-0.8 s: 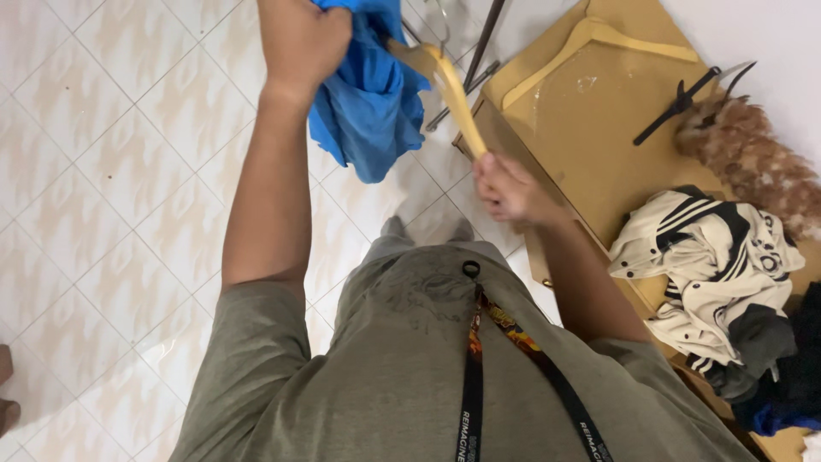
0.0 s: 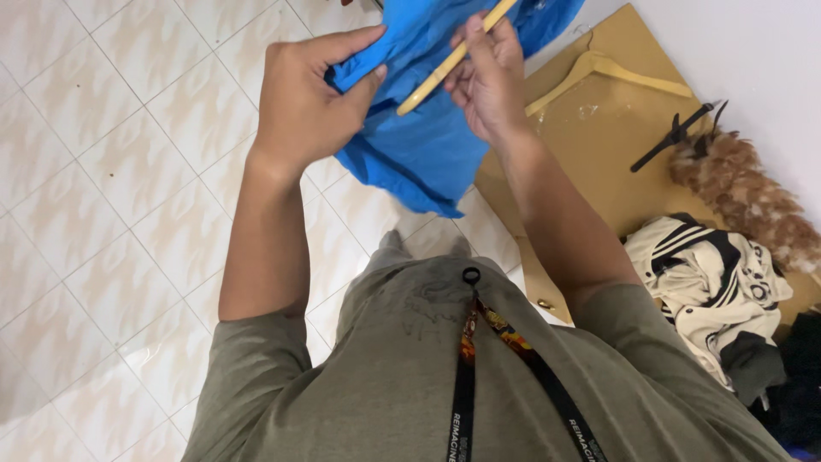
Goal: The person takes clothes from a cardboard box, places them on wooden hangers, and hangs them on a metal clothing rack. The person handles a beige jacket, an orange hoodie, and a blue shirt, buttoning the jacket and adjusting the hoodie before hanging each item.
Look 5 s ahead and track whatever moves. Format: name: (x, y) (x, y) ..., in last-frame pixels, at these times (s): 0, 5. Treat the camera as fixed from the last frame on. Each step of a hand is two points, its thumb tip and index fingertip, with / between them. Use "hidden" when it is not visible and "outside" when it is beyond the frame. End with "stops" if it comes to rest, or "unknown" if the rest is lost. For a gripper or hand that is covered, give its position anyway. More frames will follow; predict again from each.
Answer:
blue shirt: (423, 109) outside
left hand: (377, 67)/(378, 29) outside
right hand: (478, 18)/(471, 25) outside

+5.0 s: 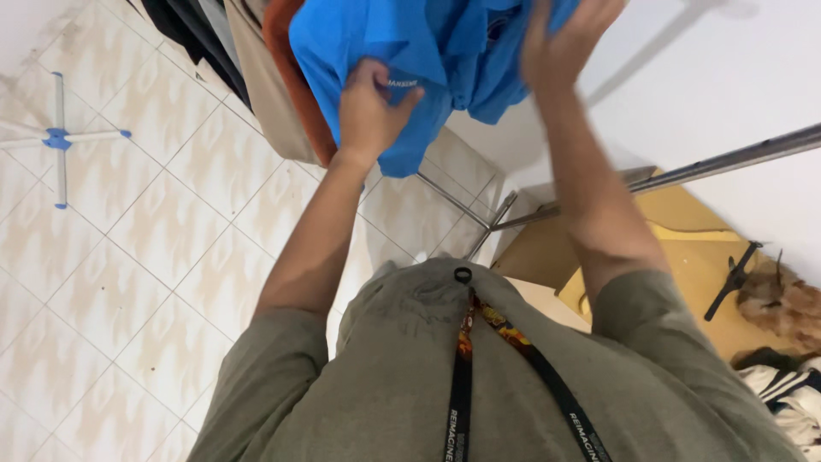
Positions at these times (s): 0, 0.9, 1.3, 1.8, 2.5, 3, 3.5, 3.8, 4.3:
blue shirt: (417, 58) (412, 84) (419, 85) (417, 78) (412, 77) (419, 80) (412, 91) stops
left hand: (423, 94)/(393, 80) (452, 97)/(445, 82) (446, 101)/(438, 101) (432, 106)/(416, 112) (429, 94)/(417, 91) (435, 111)/(425, 106) (434, 116)/(427, 111) (438, 122)/(437, 114) (444, 118)/(441, 106)
right hand: (526, 23)/(551, 9) (497, 89)/(500, 83) (489, 61)/(482, 55) (459, 45)/(465, 44) (460, 88)/(466, 92) (447, 112)/(450, 103) (446, 114)/(444, 103) (455, 112)/(451, 102) (452, 119)/(451, 110)

